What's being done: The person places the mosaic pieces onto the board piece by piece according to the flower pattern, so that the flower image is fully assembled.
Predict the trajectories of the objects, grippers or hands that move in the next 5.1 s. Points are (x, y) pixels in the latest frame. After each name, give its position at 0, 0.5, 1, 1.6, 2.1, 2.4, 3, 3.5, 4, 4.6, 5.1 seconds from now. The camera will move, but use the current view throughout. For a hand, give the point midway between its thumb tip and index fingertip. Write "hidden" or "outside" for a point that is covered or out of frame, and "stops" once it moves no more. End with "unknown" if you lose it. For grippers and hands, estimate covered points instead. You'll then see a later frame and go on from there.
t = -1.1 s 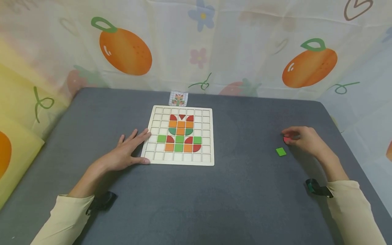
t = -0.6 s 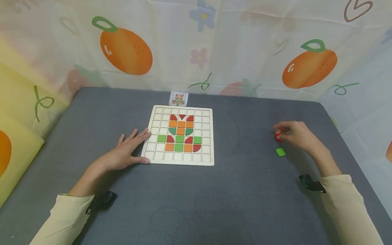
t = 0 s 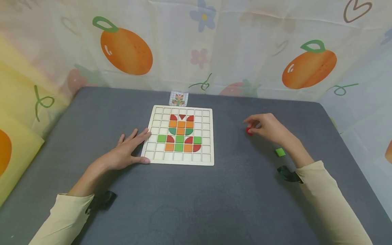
red quarter-circle mosaic piece: (249, 131) (231, 128) (214, 130) (188, 137) (171, 140) (163, 143) (160, 145) stops
right hand: (243, 128) (224, 126) (207, 127) (182, 137) (165, 140) (157, 142) (153, 143) (153, 143) (158, 143) (191, 135) (224, 133)

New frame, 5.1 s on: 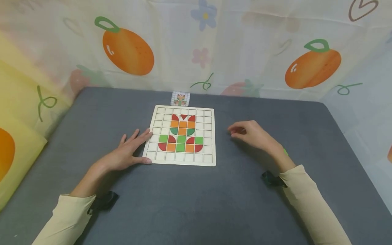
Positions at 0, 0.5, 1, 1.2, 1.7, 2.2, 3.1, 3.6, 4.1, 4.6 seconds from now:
green square mosaic piece: (285, 152) (285, 152) (285, 152) (282, 152) (280, 152) (261, 149) (228, 145) (210, 145) (186, 153) hidden
right hand: (226, 134) (251, 138) (273, 149) (274, 150) (274, 149) (255, 145) (222, 142) (204, 141) (179, 150) unknown

